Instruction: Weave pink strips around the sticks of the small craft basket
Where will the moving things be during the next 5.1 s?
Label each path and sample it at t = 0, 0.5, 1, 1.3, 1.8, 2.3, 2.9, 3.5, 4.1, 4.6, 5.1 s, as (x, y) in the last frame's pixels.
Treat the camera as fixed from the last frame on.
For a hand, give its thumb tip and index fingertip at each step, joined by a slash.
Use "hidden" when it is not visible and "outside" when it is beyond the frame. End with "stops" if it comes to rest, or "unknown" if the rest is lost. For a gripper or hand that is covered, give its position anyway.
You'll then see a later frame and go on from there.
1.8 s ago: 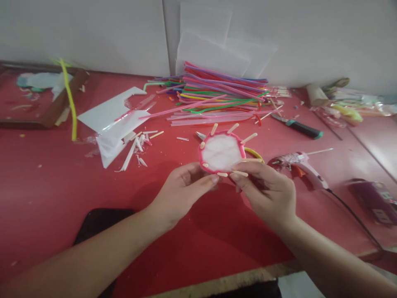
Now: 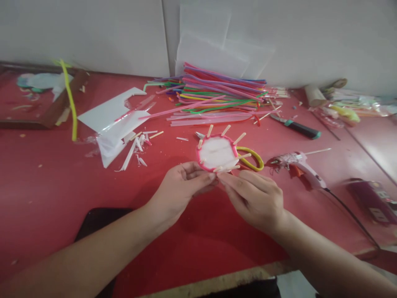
small craft basket with wooden sticks: (217, 154) (213, 150) (217, 154) (218, 153) (213, 156) (204, 147) (202, 145) (198, 146) (195, 146) (184, 139) (189, 140)
pink hot glue gun: (300, 162) (300, 162) (300, 162) (300, 162) (300, 162) (300, 162) (300, 162) (293, 161) (279, 172) (257, 188) (244, 182)
pink weaving strip: hidden hidden hidden hidden hidden (218, 190) (237, 208) (228, 211) (228, 214) (214, 199) (219, 199)
left hand: (218, 174)/(211, 172) (214, 171)/(207, 169) (218, 175)/(212, 171) (217, 171)/(215, 166) (215, 174)/(216, 168) (206, 163)/(206, 165) (205, 163)/(201, 166) (199, 161)/(195, 166) (199, 160)/(193, 164) (191, 154)/(188, 155) (195, 157)/(189, 156)
right hand: (228, 183)/(217, 177) (231, 178)/(222, 178) (230, 173)/(226, 171) (232, 171)/(228, 170) (232, 173)/(228, 174) (219, 191)/(213, 188) (225, 180)/(225, 182) (292, 172)/(295, 170) unknown

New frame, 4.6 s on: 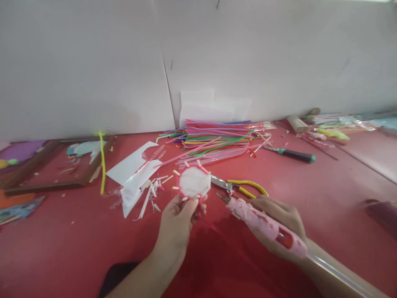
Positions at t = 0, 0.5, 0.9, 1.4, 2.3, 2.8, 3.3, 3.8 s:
pink hot glue gun: (267, 225) (253, 220) (254, 220) (255, 219) (253, 220) (254, 218) (254, 207) (255, 207)
pink weaving strip: (228, 242) (233, 241) hidden hidden (243, 244) stops
right hand: (249, 218)/(245, 210) (247, 218)/(241, 214) (249, 216)/(244, 216) (249, 216)/(249, 219) (250, 215)/(259, 225) (250, 215)/(260, 225) (254, 216)/(264, 221) (256, 214)/(267, 221)

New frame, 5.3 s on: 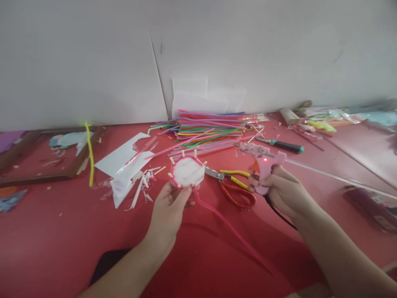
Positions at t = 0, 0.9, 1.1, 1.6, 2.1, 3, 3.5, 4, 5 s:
small craft basket with wooden sticks: (188, 172) (191, 175) (198, 177) (202, 177) (207, 180) (209, 178) (210, 180) (209, 181) (205, 180)
pink hot glue gun: (264, 159) (287, 173) stops
pink weaving strip: (231, 227) (236, 233) (245, 245) (252, 219) (261, 224) (250, 233) (245, 244) (246, 250) (245, 253)
left hand: (191, 184)/(187, 184) (195, 186)/(192, 186) (201, 190)/(198, 190) (204, 192)/(201, 189) (210, 197)/(203, 193) (212, 200)/(208, 186) (212, 197)/(207, 192) (209, 197)/(205, 192) (212, 200)/(209, 197)
right hand: (261, 184)/(263, 168) (281, 171)/(283, 175) (224, 222)/(225, 214) (228, 197)/(223, 198) (226, 194)/(227, 198) (221, 194)/(230, 204) (218, 203)/(223, 209) (218, 203)/(221, 209) (214, 195)/(219, 205)

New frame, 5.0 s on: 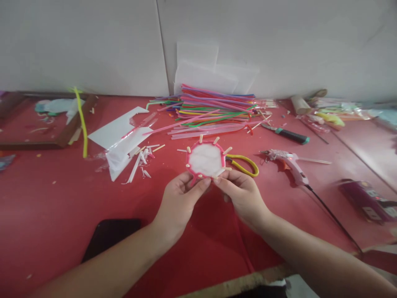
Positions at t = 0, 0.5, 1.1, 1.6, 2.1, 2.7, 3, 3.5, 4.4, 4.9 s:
small craft basket with wooden sticks: (206, 160) (202, 159) (204, 160) (204, 160) (204, 161) (198, 158) (195, 155) (196, 153) (198, 159) (199, 161)
pink weaving strip: (240, 229) (244, 227) (242, 221) (242, 220) (242, 222) (241, 206) (243, 205) (246, 215) (233, 193) (231, 200)
left hand: (211, 179)/(209, 177) (209, 177)/(207, 172) (208, 178)/(206, 177) (210, 179)/(209, 174) (211, 178)/(210, 173) (205, 173)/(202, 174) (203, 172)/(199, 172) (197, 173)/(194, 175) (206, 174)/(202, 174) (208, 177)/(206, 174)
right hand: (214, 175)/(218, 186) (215, 178)/(214, 177) (215, 175)/(215, 176) (216, 175)/(217, 177) (214, 176)/(217, 178) (213, 178)/(218, 185) (223, 177)/(217, 181) (228, 185)/(220, 179) (222, 189)/(215, 178) (220, 191)/(207, 178)

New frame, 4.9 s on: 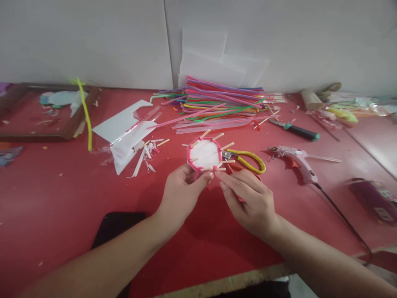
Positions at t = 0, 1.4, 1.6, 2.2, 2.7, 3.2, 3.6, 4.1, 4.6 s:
small craft basket with wooden sticks: (205, 156) (215, 155) (215, 155) (216, 157) (214, 156) (215, 158) (211, 158) (216, 160) (212, 158)
pink weaving strip: (238, 196) (245, 209) (242, 213) (241, 207) (243, 204) (243, 206) (250, 219) hidden hidden
left hand: (213, 172)/(211, 169) (219, 178)/(216, 170) (218, 178)/(218, 171) (222, 179)/(220, 177) (219, 177)/(219, 169) (222, 184)/(220, 175) (218, 172)/(216, 171) (218, 173)/(212, 176) (217, 173)/(212, 171)
right hand: (226, 187)/(213, 173) (223, 174)/(222, 181) (223, 178)/(225, 185) (223, 179)/(224, 185) (224, 176)/(226, 182) (223, 176)/(231, 188) (223, 179)/(221, 180) (228, 183)/(216, 184) (229, 173)/(228, 167)

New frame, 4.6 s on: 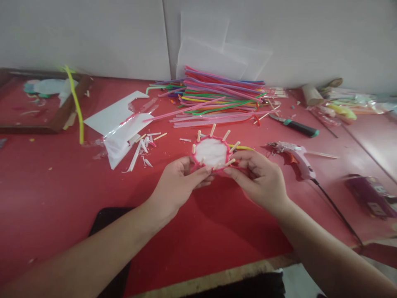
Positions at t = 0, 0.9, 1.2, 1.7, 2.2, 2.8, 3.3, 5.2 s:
small craft basket with wooden sticks: (211, 153) (218, 148) (219, 148) (219, 147) (220, 150) (215, 150) (213, 150) (197, 140)
pink hot glue gun: (297, 153) (297, 153) (297, 153) (297, 153) (297, 153) (297, 153) (297, 153) (280, 174)
left hand: (215, 168)/(211, 166) (218, 169)/(209, 164) (218, 168)/(209, 164) (218, 170)/(206, 162) (224, 175)/(219, 167) (217, 166)/(215, 164) (219, 168)/(214, 163) (200, 154)/(193, 157)
right hand: (228, 168)/(227, 162) (229, 169)/(225, 165) (229, 169)/(225, 165) (228, 168)/(225, 165) (228, 173)/(223, 174) (233, 169)/(223, 166) (235, 166)/(228, 166) (255, 176)/(255, 172)

